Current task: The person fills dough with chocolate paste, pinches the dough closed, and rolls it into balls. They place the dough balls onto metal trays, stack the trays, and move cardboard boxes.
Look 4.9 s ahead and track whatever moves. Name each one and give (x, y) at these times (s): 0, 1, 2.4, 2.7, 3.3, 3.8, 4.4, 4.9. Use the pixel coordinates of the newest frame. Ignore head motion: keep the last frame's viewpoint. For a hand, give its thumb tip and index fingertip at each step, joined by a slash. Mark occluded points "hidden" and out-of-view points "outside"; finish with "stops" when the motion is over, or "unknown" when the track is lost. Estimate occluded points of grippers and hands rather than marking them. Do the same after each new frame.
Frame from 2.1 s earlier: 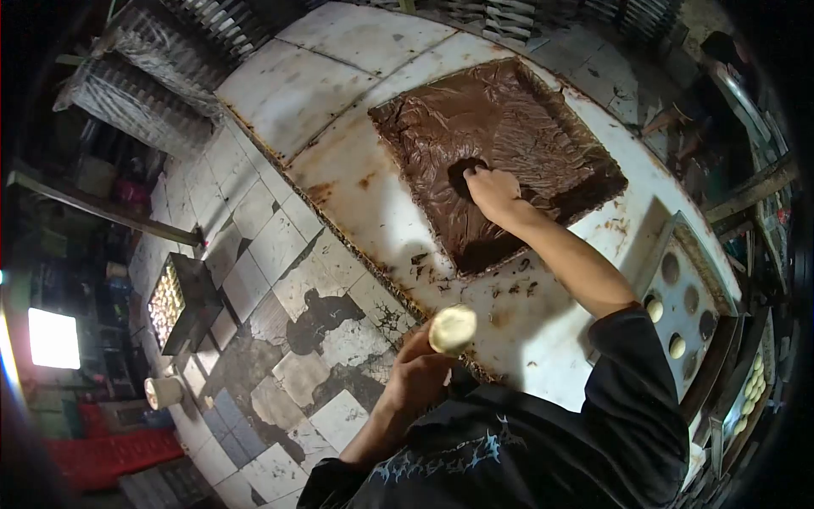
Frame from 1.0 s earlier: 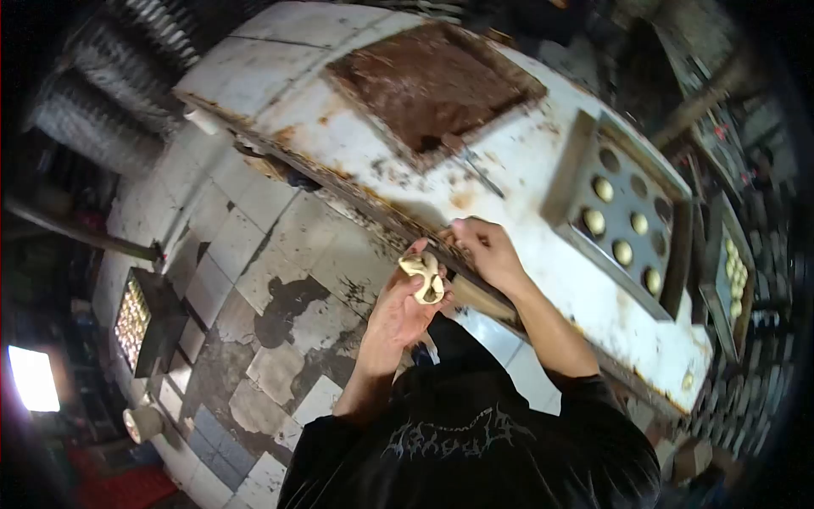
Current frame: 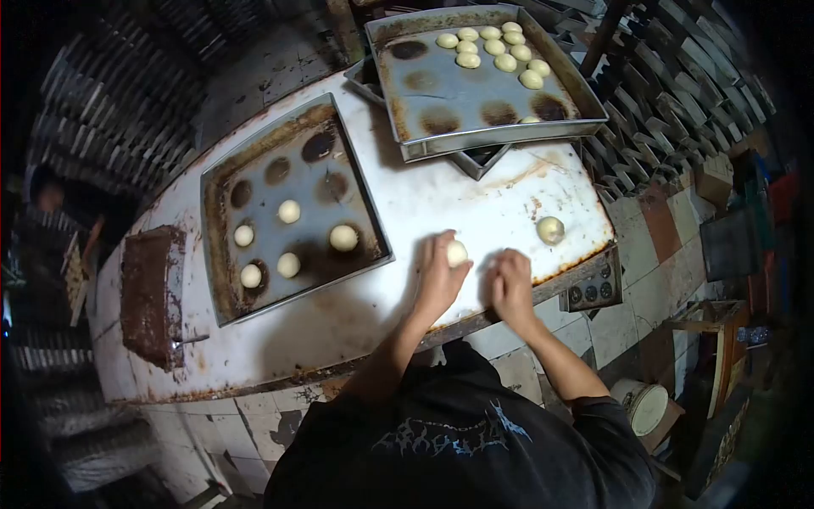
metal spoon: (188, 340) (188, 340) (188, 340) (180, 342) (152, 319) (156, 369) (191, 346) (191, 346)
pale dough ball: (454, 253) (371, 251) (325, 185) stops
pale dough ball: (530, 79) (530, 79) (288, 452) (251, 458) (171, 392) (156, 389) (186, 448) (238, 435)
left hand: (468, 261)/(451, 230) (276, 381)/(282, 346) (271, 461)/(263, 445) (234, 471)/(231, 458) (150, 404)/(155, 386) (144, 396)/(147, 383) (178, 456)/(174, 442) (221, 435)/(210, 413)
right hand: (493, 269)/(490, 261) (350, 256)/(356, 236) (250, 464)/(238, 460) (179, 362)/(171, 350) (144, 322)/(140, 321) (143, 368)/(142, 365) (172, 396)/(170, 390) (217, 445)/(210, 437)

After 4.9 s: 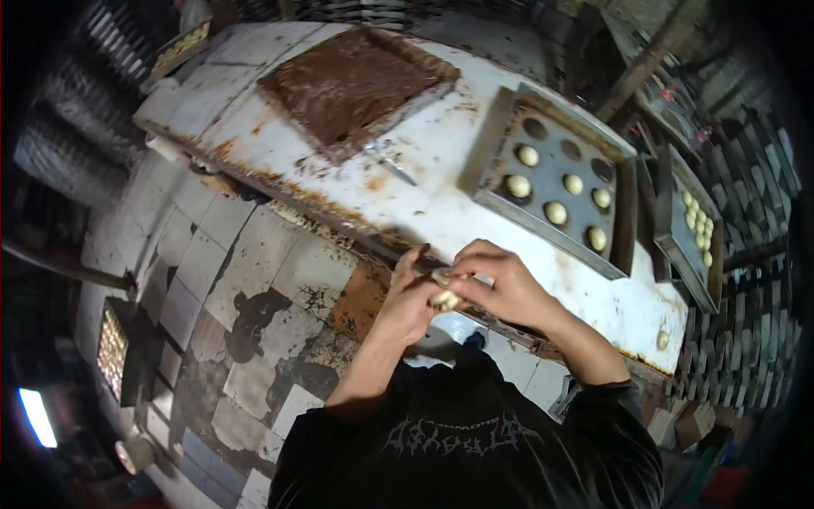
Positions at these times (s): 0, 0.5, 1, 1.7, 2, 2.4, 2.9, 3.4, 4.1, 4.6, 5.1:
metal spoon: (388, 164) (388, 164) (388, 164) (388, 164) (388, 164) (388, 164) (388, 164) (388, 164) (388, 164) (376, 145) (342, 113)
pale dough ball: (444, 294) (663, 292) (638, 309) (614, 324) (599, 170) (528, 116) stops
pale dough ball: (690, 221) (690, 221) (690, 221) (690, 221) (690, 221) (690, 221) (690, 221) (692, 201) (415, 395) (322, 240) (281, 158)
left hand: (445, 277)/(429, 243) (651, 296)/(655, 280) (635, 318)/(642, 301) (551, 269)/(551, 249) (507, 269)/(506, 246) (451, 268)/(443, 253) (604, 284)/(597, 274) (629, 295)/(620, 285) (380, 398)/(409, 364) (323, 240)/(317, 226) (270, 164)/(284, 155)
right hand: (457, 287)/(451, 270) (670, 297)/(673, 289) (656, 314)/(657, 309) (614, 314)/(621, 310) (593, 174)/(590, 161) (530, 116)/(538, 99) (683, 241)/(687, 225) (688, 205)/(690, 202) (424, 331)/(397, 311) (376, 153)/(378, 137) (344, 107)/(339, 103)

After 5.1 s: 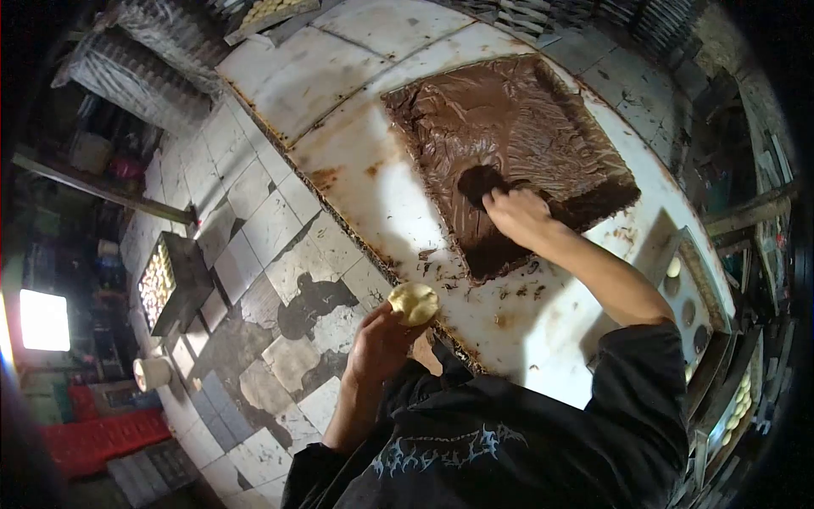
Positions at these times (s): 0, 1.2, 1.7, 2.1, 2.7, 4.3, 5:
metal spoon: (493, 197) (517, 301) stops
pale dough ball: (413, 303) (451, 433) (560, 496) (644, 479) (651, 461) (691, 311) (691, 311)
pale dough ball: (732, 423) (732, 423) (732, 423) (732, 423) (732, 423) (727, 438) (447, 504)
left hand: (398, 311)/(416, 288) (454, 443)/(463, 403) (564, 495)/(578, 482) (646, 486)/(656, 472) (630, 465)/(641, 452) (669, 495)/(673, 472) outside/(449, 494)
right hand: (503, 208)/(498, 196) (455, 418)/(452, 401) (570, 506)/(575, 500) (626, 502)/(637, 494) (654, 463)/(655, 462) (715, 451)/(719, 447) (510, 384)/(526, 370)

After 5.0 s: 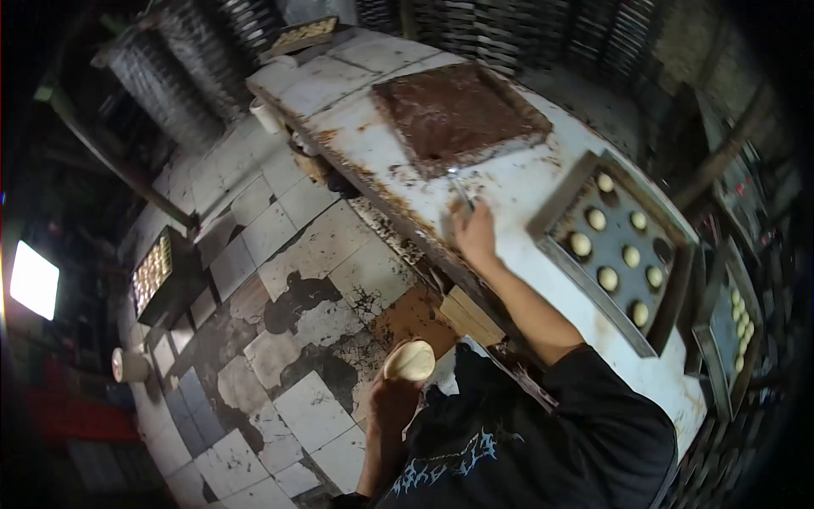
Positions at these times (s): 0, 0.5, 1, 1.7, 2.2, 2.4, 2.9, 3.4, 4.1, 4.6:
metal spoon: (459, 186) (450, 173) (441, 161) (440, 133) (484, 184) stops
pale dough ball: (410, 363) (433, 184) (406, 179) (384, 121) (384, 196) (403, 247) (567, 316) (671, 407) (653, 388) (707, 225)
left hand: (424, 372)/(411, 344) (430, 204)/(432, 189) (397, 173)/(406, 176) (352, 116)/(375, 109) (375, 196)/(393, 170) (404, 246)/(416, 219) (571, 317)/(576, 305) (661, 411)/(672, 398) (630, 366)/(639, 361) (592, 328)/(598, 323)
right hand: (453, 214)/(465, 205) (424, 146)/(422, 143) (456, 141)/(459, 140) (446, 118)/(445, 114) (432, 169)/(429, 178) (406, 225)/(408, 226) (577, 328)/(578, 319) (685, 411)/(681, 410) (654, 385)/(653, 386) (700, 237)/(706, 231)

